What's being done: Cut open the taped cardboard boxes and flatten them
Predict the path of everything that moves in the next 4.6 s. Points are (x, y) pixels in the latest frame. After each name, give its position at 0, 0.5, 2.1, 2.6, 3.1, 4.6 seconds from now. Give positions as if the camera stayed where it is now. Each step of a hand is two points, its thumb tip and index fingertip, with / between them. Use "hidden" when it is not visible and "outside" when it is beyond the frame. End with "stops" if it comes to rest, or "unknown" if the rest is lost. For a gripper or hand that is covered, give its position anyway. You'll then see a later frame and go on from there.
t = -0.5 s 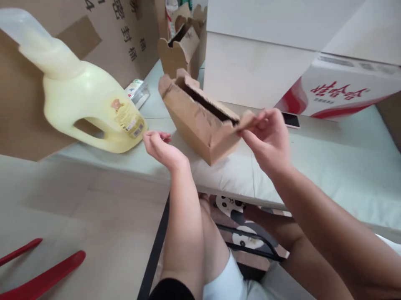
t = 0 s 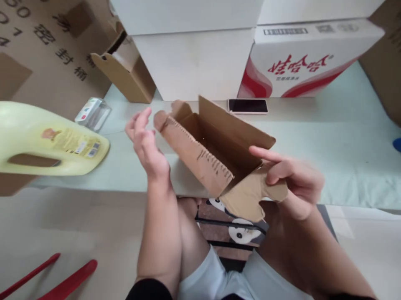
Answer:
small brown taped cardboard box: (216, 154) (256, 145) (245, 134) (232, 141) (215, 147) (234, 152)
white utility knife: (261, 165) (261, 165) (261, 165) (261, 165) (261, 165) (302, 178)
right hand: (264, 183)/(269, 192) (277, 159)/(295, 137) (273, 158)/(264, 140) (255, 172)/(248, 154) (259, 159)/(248, 152) (291, 176)/(285, 175)

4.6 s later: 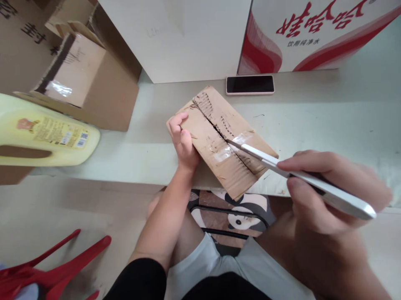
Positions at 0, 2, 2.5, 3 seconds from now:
small brown taped cardboard box: (222, 142) (231, 130) (226, 122) (228, 122)
right hand: (287, 175)/(278, 174) (267, 174)/(257, 130) (257, 147)/(262, 151) (261, 144)/(261, 145)

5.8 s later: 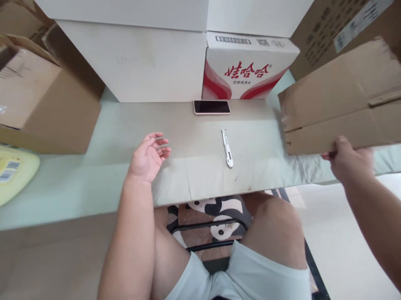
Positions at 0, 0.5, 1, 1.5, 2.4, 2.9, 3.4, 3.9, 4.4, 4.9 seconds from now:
small brown taped cardboard box: (44, 102) (44, 102) (44, 102) (44, 102) (183, 153) (188, 154) (199, 147) (216, 170) (216, 171) (161, 132)
left hand: (154, 138)/(159, 136) (142, 137)/(147, 139) (109, 146)/(117, 148) (68, 149)/(72, 154) (70, 152)/(82, 144) (119, 152)/(145, 158) (177, 165)/(163, 165) (216, 197)/(199, 178) (205, 185)/(210, 174) (139, 170)/(142, 165)
right hand: (336, 135)/(333, 149) (253, 139)/(249, 145) unknown

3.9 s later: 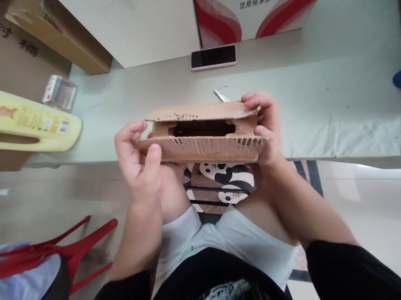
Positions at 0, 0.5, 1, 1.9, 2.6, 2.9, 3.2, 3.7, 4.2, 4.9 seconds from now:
small brown taped cardboard box: (204, 135) (205, 136) (157, 96) (194, 126) (196, 119) (194, 118) (193, 119) (191, 118) (193, 118) (195, 118)
white utility knife: (222, 97) (222, 97) (222, 97) (222, 97) (236, 105) (264, 68) (318, 73) (265, 100) (268, 102) (271, 104)
left hand: (159, 149)/(142, 129) (164, 140)/(172, 131) (120, 127)/(126, 124) (173, 140)/(176, 123) (182, 132)/(192, 124) (184, 129)/(200, 120) (181, 133)/(188, 126) (180, 134)/(187, 128) stops
right hand: (248, 133)/(239, 101) (246, 132)/(234, 126) (228, 126)/(220, 119) (234, 126)/(224, 112) (241, 114)/(240, 114) (278, 78)/(272, 78) (361, 43)/(329, 39) (249, 91)/(236, 101) (252, 91)/(238, 108) (254, 97)/(242, 115)

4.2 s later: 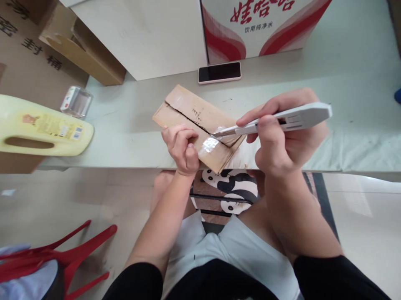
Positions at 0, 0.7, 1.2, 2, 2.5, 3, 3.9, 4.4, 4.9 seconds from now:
small brown taped cardboard box: (199, 127) (201, 127) (203, 129) (184, 140) (202, 125) (203, 125) (197, 125) (203, 131) (189, 138)
white utility knife: (276, 122) (280, 123) (331, 96) (252, 103) stops
left hand: (191, 146)/(198, 140) (190, 144)/(197, 140) (189, 146)/(198, 139) (140, 160)/(155, 148) (155, 151)/(159, 136) (158, 144)/(166, 146) (163, 146)/(165, 145) unknown
right hand: (262, 114)/(248, 125) (264, 118)/(251, 132) (337, 86)/(324, 83) (225, 123)/(223, 147) (264, 121)/(233, 108) (261, 110)/(235, 121) (239, 118)/(239, 134) (256, 124)/(248, 134) (238, 130)/(242, 137)

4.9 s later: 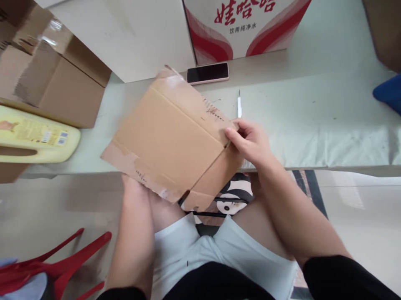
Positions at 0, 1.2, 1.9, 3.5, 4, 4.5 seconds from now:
small brown taped cardboard box: (175, 140) (172, 128) (188, 123) outside outside outside
left hand: (125, 148)/(141, 145) (111, 142)/(125, 133) (145, 139)/(146, 134) (130, 104)/(138, 105) (115, 104)/(123, 106) (114, 108)/(122, 109)
right hand: (223, 131)/(229, 137) (231, 125)/(234, 113) (243, 119)/(261, 98) (354, 72)/(352, 85) (273, 99)/(272, 96) (312, 48)/(316, 47)

